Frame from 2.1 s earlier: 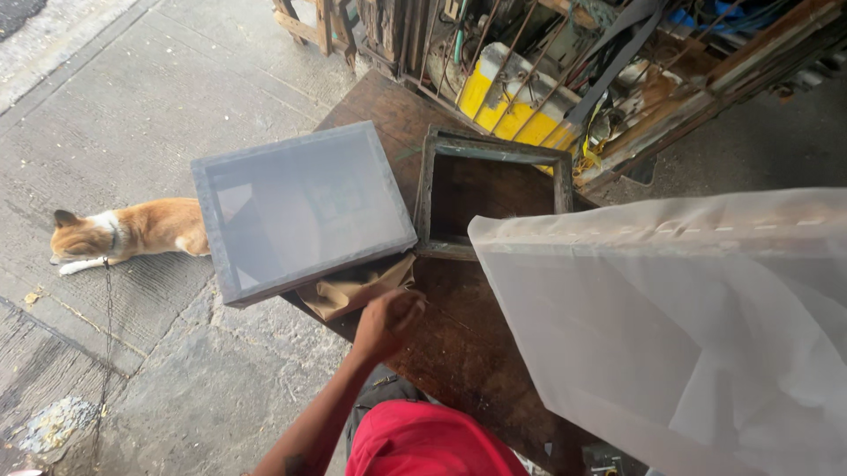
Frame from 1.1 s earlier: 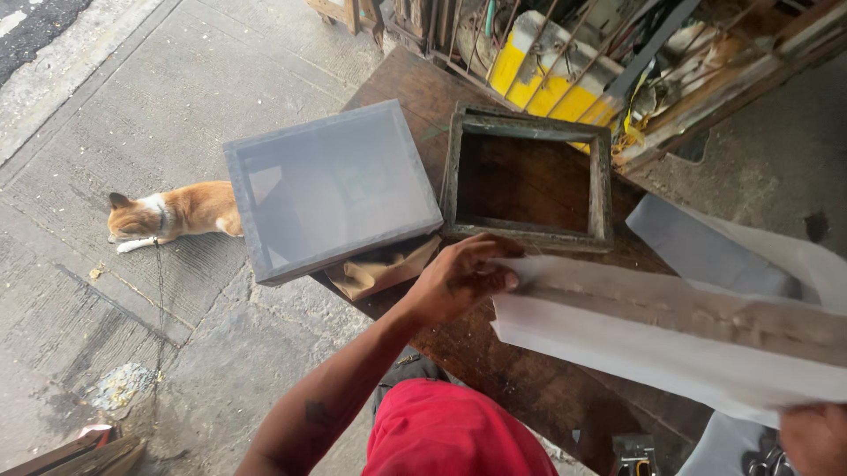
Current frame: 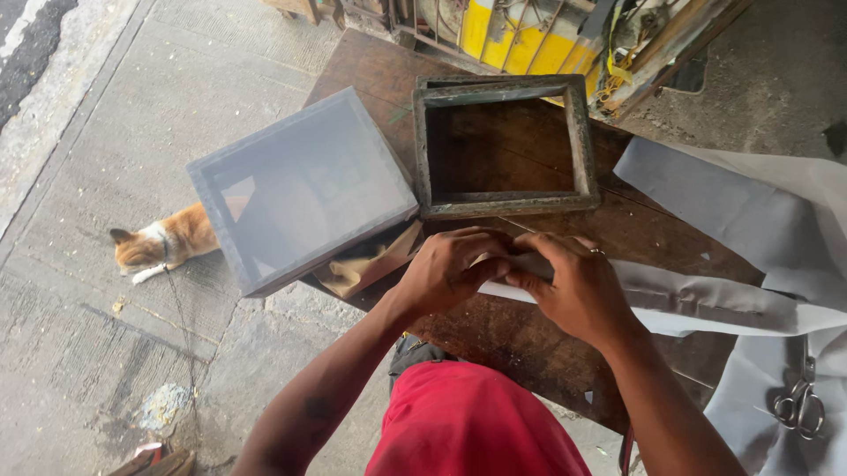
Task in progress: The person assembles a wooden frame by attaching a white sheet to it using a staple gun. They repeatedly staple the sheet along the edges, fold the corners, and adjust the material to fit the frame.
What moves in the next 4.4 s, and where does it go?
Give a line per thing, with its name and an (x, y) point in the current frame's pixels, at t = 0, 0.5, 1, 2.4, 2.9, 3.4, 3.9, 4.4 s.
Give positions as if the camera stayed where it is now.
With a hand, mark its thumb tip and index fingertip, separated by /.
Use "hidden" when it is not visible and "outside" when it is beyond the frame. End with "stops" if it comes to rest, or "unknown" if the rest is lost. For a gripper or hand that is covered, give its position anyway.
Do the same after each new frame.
wooden frame covered with white mesh sheet: (668, 294) (655, 297) (656, 299) (657, 301) (654, 300) (648, 301) (637, 297) (632, 300)
left hand: (504, 267)/(508, 250) (505, 281)/(510, 255) (491, 274)/(506, 262) (500, 277)/(502, 259) (510, 274)/(514, 250) (513, 270)/(509, 258) (518, 276)/(503, 266) (522, 287)/(498, 272)
right hand: (504, 279)/(516, 246) (512, 273)/(523, 264) (511, 270)/(522, 266) (514, 262)/(522, 260) (519, 262)/(521, 258) (525, 254)/(524, 252) (644, 401)/(680, 397) (621, 422)/(670, 428)

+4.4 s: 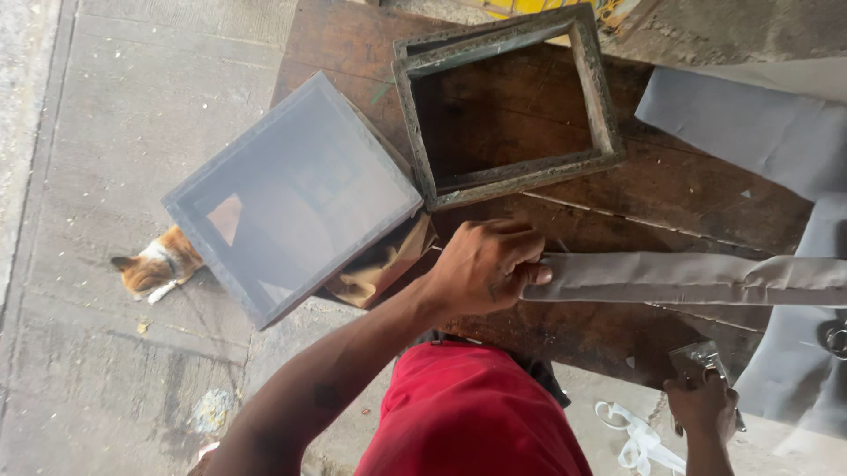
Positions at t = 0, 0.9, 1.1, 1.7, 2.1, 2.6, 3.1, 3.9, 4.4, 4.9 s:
wooden frame covered with white mesh sheet: (682, 278) (659, 276) (661, 275) (671, 271) (689, 289) (704, 305) (698, 312) (695, 310) (693, 304) (700, 303)
metal staple gun with yellow trim: (701, 381) (606, 407) (599, 402) (599, 404) (613, 438) (581, 420) (574, 422) (578, 393) outside (638, 451)
left hand: (549, 275)/(519, 263) (570, 292)/(545, 284) (573, 294)/(546, 290) (574, 290)/(556, 283) (580, 303)/(604, 268) (580, 332)/(565, 298) (574, 314)/(538, 303) (578, 329)/(550, 318) (579, 324)/(550, 302) (552, 313)/(525, 287)
right hand: (660, 371)/(711, 369) (591, 421)/(602, 408) (581, 413)/(593, 391) (585, 430)/(597, 396) (598, 438)/(602, 434) (556, 432)/(572, 447) (542, 426)/(563, 428) (547, 403)/(564, 384) outside (621, 436)/(626, 460)

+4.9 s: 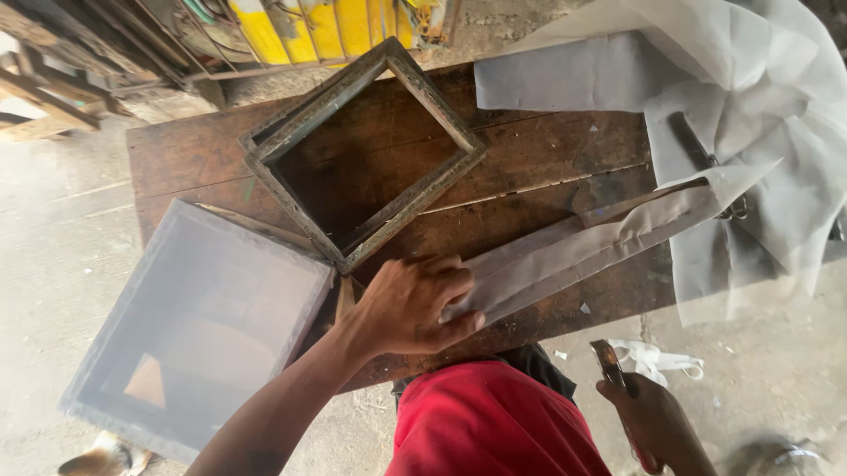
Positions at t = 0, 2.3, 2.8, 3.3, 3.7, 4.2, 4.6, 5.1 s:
wooden frame covered with white mesh sheet: (582, 249) (591, 250) (537, 192) (589, 154) (584, 186) (637, 208) (657, 208) (652, 214)
metal staple gun with yellow trim: (619, 390) hidden (652, 315) stops
left hand: (476, 318)/(445, 306) (644, 219)/(503, 118) (510, 198)/(445, 128) (513, 207)/(465, 137) (521, 254)/(483, 188) (534, 235)/(515, 200) (544, 224)/(518, 193) (528, 235)/(508, 197)

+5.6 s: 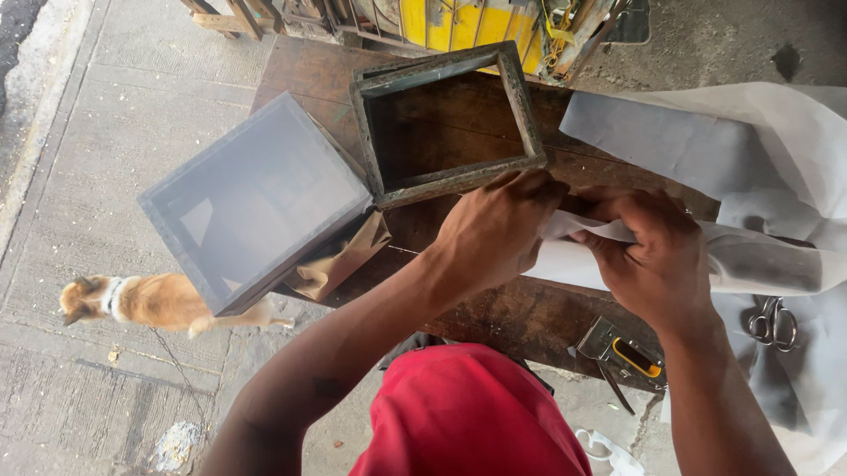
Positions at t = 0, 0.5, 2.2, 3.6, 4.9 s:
wooden frame covered with white mesh sheet: (668, 251) (674, 256) (583, 241) (659, 240) (670, 241)
left hand: (533, 228)/(555, 191) (536, 232)/(565, 197) (564, 194)/(596, 190) (559, 198)/(577, 183) (518, 271)/(499, 211)

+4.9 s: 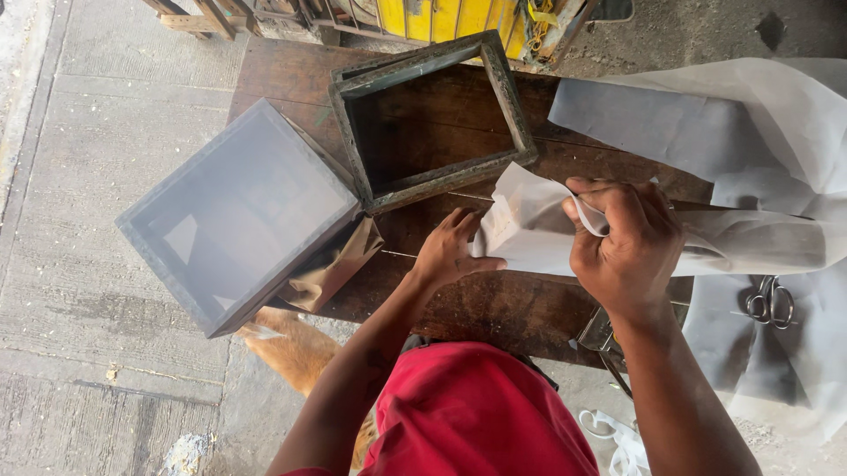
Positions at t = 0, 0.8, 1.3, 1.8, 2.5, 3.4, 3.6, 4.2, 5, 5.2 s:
left hand: (509, 270)/(488, 210) (501, 263)/(494, 215) (494, 263)/(490, 228) (495, 264)/(492, 228) (495, 265)/(492, 229) (506, 270)/(490, 230) (506, 269)/(489, 235) (495, 268)/(486, 232) (507, 213)/(509, 132) (571, 227)/(579, 164)
right hand: (565, 197)/(584, 200) (567, 199)/(588, 206) (570, 196)/(590, 207) (565, 199)/(588, 206) (566, 201)/(594, 215) (570, 201)/(594, 214) (569, 202)/(596, 215) (569, 203)/(596, 215) (574, 198)/(595, 211) (576, 200)/(593, 204)

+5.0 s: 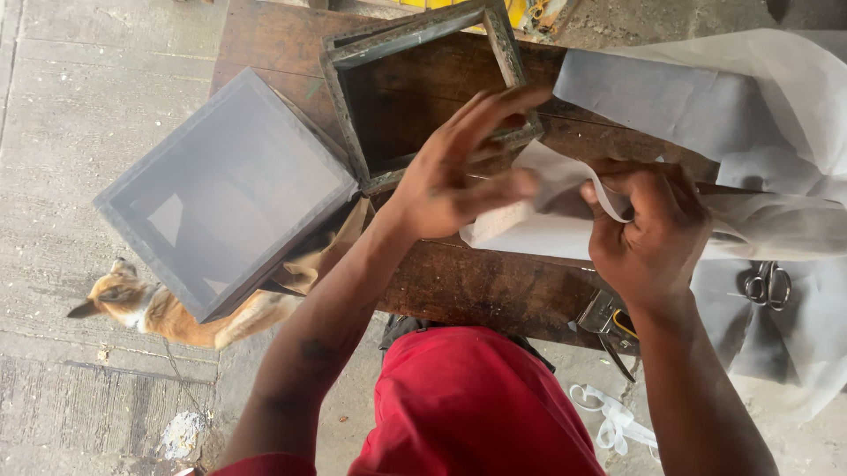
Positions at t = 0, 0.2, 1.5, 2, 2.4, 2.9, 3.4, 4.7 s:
left hand: (518, 195)/(519, 105) (583, 208)/(594, 141) (543, 185)/(571, 145) (543, 174)/(573, 135) (545, 170)/(572, 136) (554, 168)/(571, 136) (540, 153)/(549, 136) (566, 140)/(563, 119)
right hand: (586, 178)/(608, 192) (587, 179)/(605, 184) (587, 185)/(588, 153) (590, 166)/(594, 151) (589, 154)/(588, 142) (596, 145)/(598, 156) (579, 141)/(592, 144) (601, 136)/(601, 143)

